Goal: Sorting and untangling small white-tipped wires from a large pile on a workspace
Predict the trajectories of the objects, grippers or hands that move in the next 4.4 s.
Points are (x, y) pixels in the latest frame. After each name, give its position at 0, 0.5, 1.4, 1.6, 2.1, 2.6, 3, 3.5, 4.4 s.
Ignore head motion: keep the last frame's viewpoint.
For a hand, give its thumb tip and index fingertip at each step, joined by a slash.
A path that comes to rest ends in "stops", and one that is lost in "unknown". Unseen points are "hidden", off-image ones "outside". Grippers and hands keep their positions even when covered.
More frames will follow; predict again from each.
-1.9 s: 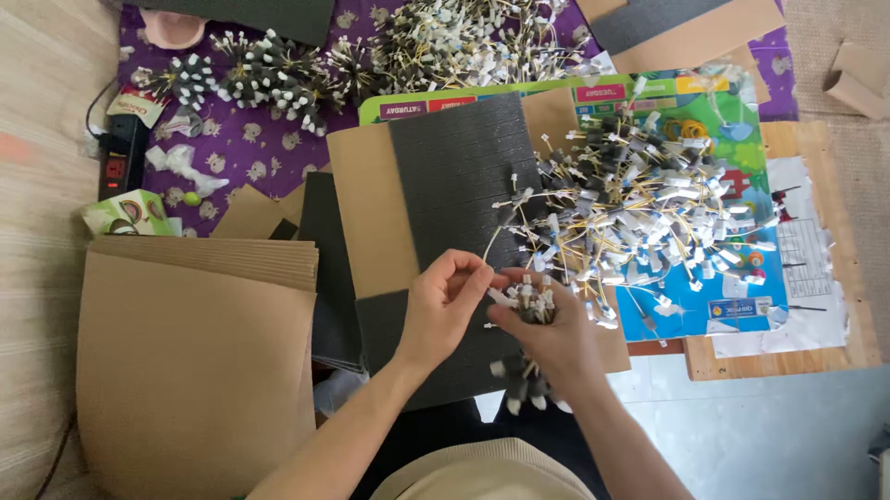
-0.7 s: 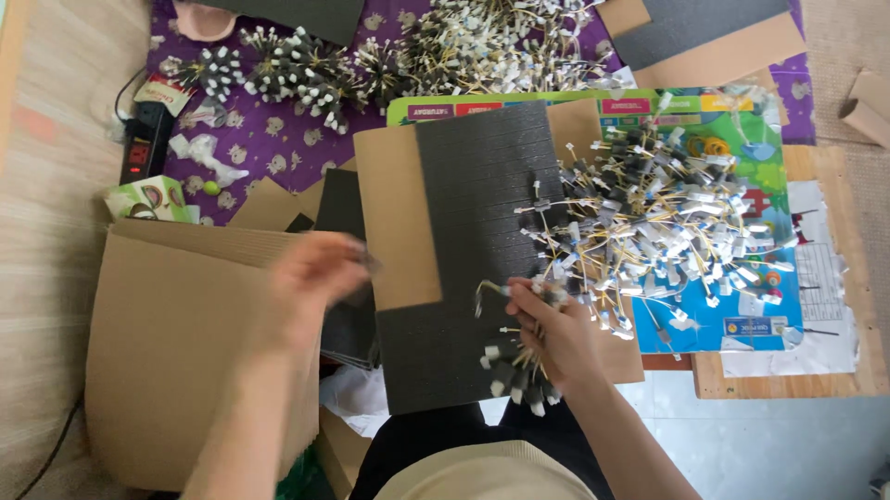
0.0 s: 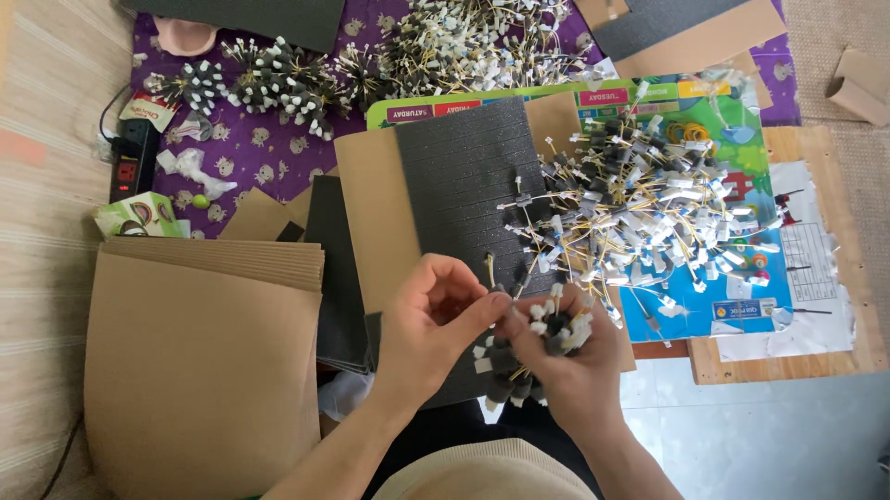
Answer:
bundle of foam-wrapped wires: (540, 347) (559, 345) (564, 352) (573, 354) (558, 356) (568, 355) (559, 366) (557, 366) (613, 354)
yellow wire with white connectors: (492, 282) (490, 270) (491, 301) (514, 277) (477, 272) (474, 277) (468, 288) (460, 301) hidden
dark gray foam strip: (489, 308) (499, 319) (463, 289) (521, 312) (514, 299) (517, 304) (513, 316) hidden hidden
left hand: (506, 300)/(480, 296) (451, 291)/(456, 270) (504, 304)/(501, 286) (509, 341)/(512, 333) (497, 312)/(512, 267) (497, 330)/(494, 238) (508, 345)/(480, 248) (506, 336)/(514, 312) (517, 309)/(509, 315)
right hand: (508, 319)/(521, 320) (531, 316)/(535, 305) (525, 327)/(531, 324) (550, 302)/(564, 304) (532, 334)/(549, 316) (530, 342)/(543, 326) (535, 327)/(537, 317) (543, 309)/(550, 321) (598, 311)/(605, 317)

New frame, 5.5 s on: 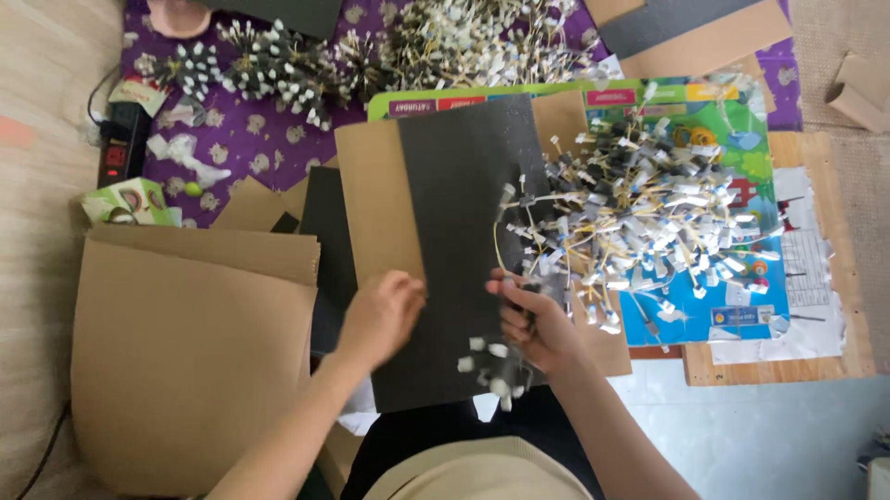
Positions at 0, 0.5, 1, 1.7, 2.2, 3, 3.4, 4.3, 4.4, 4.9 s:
bundle of foam-wrapped wires: (512, 342) (511, 335) (518, 346) (532, 342) (566, 331) (547, 342) (559, 343) (571, 338) stops
yellow wire with white connectors: (498, 244) (475, 253) (441, 269) (471, 262) (498, 236) (460, 313) (479, 281) (464, 292) (463, 294) (462, 311)
dark gray foam strip: hidden (334, 306) (471, 304) (498, 286) (519, 282) (489, 286) (503, 298) (517, 287) (516, 287) (515, 299)
left hand: (422, 300)/(421, 289) (292, 264)/(319, 273) (480, 303)/(465, 262) (515, 292)/(483, 275) (480, 279)/(474, 304) (498, 256)/(496, 231) (528, 329)/(532, 313) (523, 327)/(527, 250) (524, 325)/(528, 253) (530, 321)/(540, 275)
right hand: (503, 285)/(493, 277) (492, 281)/(487, 280) (509, 295)/(503, 282) (516, 294)/(516, 290) (552, 277)/(555, 273) (500, 325)/(511, 307) (525, 299)/(531, 298) (532, 317)/(542, 297) (534, 318)/(543, 300) (538, 298)/(540, 305)

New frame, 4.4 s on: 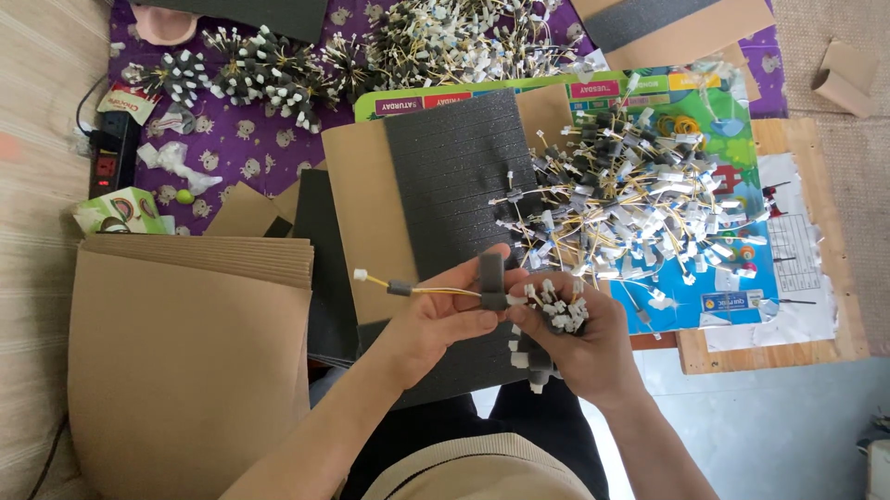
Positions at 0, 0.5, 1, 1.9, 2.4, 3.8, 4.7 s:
bundle of foam-wrapped wires: (547, 331) (546, 337) (545, 347) (609, 346) (585, 334) (502, 338) (509, 335)
yellow wire with white connectors: (438, 290) (437, 307) (446, 266) hidden hidden hidden hidden
yellow wire with white connectors: hidden hidden hidden (564, 270) (530, 304) (456, 256) (453, 251)
dark gray foam strip: hidden hidden hidden hidden hidden (321, 324) (473, 289)
left hand: (500, 319)/(503, 248) (503, 315)/(514, 269) (502, 307)/(501, 301) (569, 262)/(537, 275) (531, 324)/(518, 321) (295, 285)/(311, 291) (482, 290)/(449, 281)
right hand: (509, 312)/(518, 293) (511, 292)/(514, 299) (513, 299)/(515, 304) (593, 287)/(592, 283) (563, 265)/(550, 278) (492, 282)/(487, 283) (488, 298)/(496, 295)

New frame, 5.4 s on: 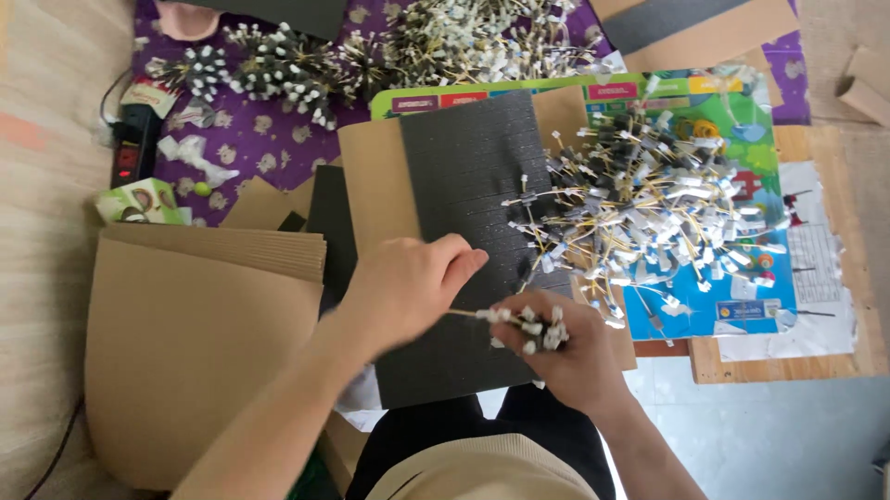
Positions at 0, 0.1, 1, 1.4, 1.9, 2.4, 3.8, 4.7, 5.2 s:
bundle of foam-wrapped wires: (537, 333) (537, 349) (540, 347) (549, 354) (553, 344) (557, 339) (579, 360) (562, 339) (523, 355)
yellow wire with white connectors: (459, 314) (444, 325) (439, 298) (438, 327) (476, 259) (458, 266) (549, 352) hidden hidden
yellow wire with white connectors: hidden hidden hidden hidden hidden hidden hidden (495, 277) (475, 277)
dark gray foam strip: hidden hidden (492, 311) (489, 286) (515, 299) (515, 278) hidden hidden hidden
left hand: (480, 256)/(457, 268) (493, 266)/(490, 271) (482, 305)/(496, 291) (477, 270)/(495, 211) (491, 325)/(509, 324) (503, 307)/(524, 289) (543, 342)/(528, 357) (471, 283)/(485, 290) (437, 353)/(435, 320)
right hand: (498, 331)/(499, 315) (494, 346)/(492, 329) (519, 309)/(521, 308) (513, 321)/(519, 319) (544, 283)/(547, 285) (537, 298)/(541, 295) (558, 322)/(557, 292) (530, 291)/(531, 282) (514, 307)/(509, 295)

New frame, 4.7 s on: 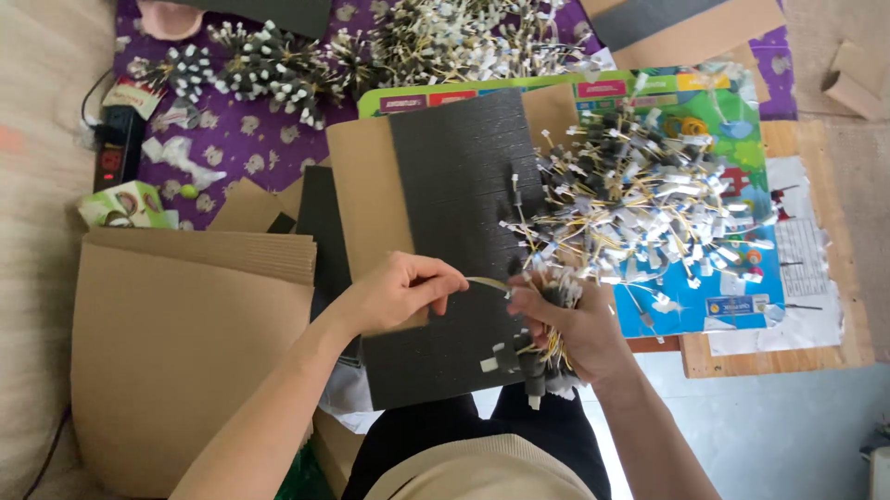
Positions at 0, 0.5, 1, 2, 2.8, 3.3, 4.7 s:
bundle of foam-wrapped wires: (548, 342) (512, 356) (512, 350) (509, 359) (507, 362) (522, 365) (523, 374)
yellow wire with white connectors: (480, 281) (462, 279) (461, 284) (430, 298) (451, 265) (457, 260) (449, 268)
dark gray foam strip: hidden hidden hidden (426, 366) (454, 340) (478, 317) (493, 289)
left hand: (456, 287)/(470, 294) (426, 356)/(423, 323) (426, 361)/(425, 333) (452, 356)/(462, 325) (476, 303)/(443, 300) (459, 346)/(464, 336) (476, 315)/(484, 308)
right hand: (515, 294)/(516, 285) (502, 308)/(497, 296) (499, 303)/(495, 293) (493, 313)/(483, 303) (496, 318)/(490, 314) (527, 301)/(519, 298) (521, 302)/(521, 315)

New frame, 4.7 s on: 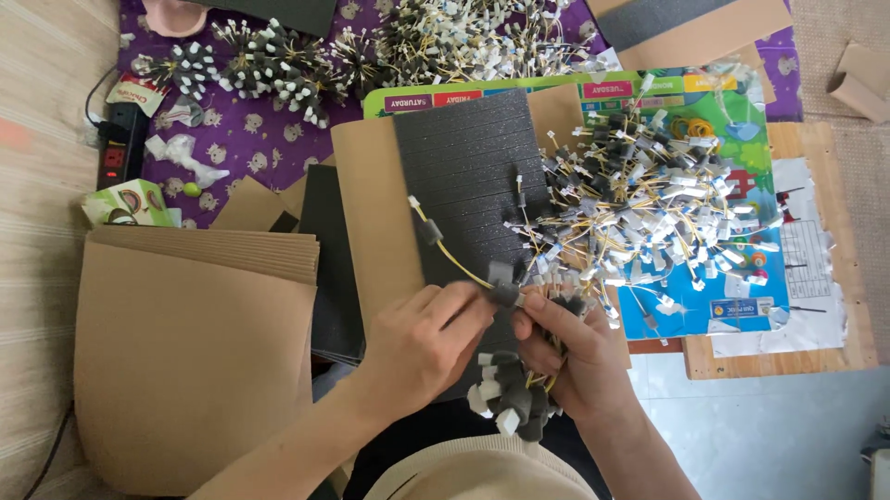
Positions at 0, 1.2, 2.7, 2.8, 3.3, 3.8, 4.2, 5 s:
bundle of foam-wrapped wires: (531, 369) (545, 355) (507, 349) (506, 349) (504, 353) (511, 354) (520, 350) (530, 350)
yellow wire with white connectors: (458, 264) (507, 316) hidden hidden hidden hidden hidden hidden
yellow wire with white connectors: hidden hidden (450, 275) (449, 275) (451, 277) (440, 296) (439, 267) (449, 259)
dark gray foam strip: hidden hidden hidden hidden (375, 359) (412, 349) (467, 310) (483, 309)
left hand: (485, 310)/(493, 303) (514, 363)/(487, 394) (432, 364)/(433, 343) (433, 358)/(428, 350) (402, 359)/(402, 359) (439, 338)/(435, 282) (479, 303)/(450, 276) (465, 328)/(467, 315)
right hand: (529, 298)/(530, 312) (539, 288)/(519, 280) (475, 303)/(477, 304) (474, 301)/(476, 301) (473, 304)/(475, 303) (481, 307)/(482, 304) (497, 312)/(499, 298) (517, 299)/(522, 292)

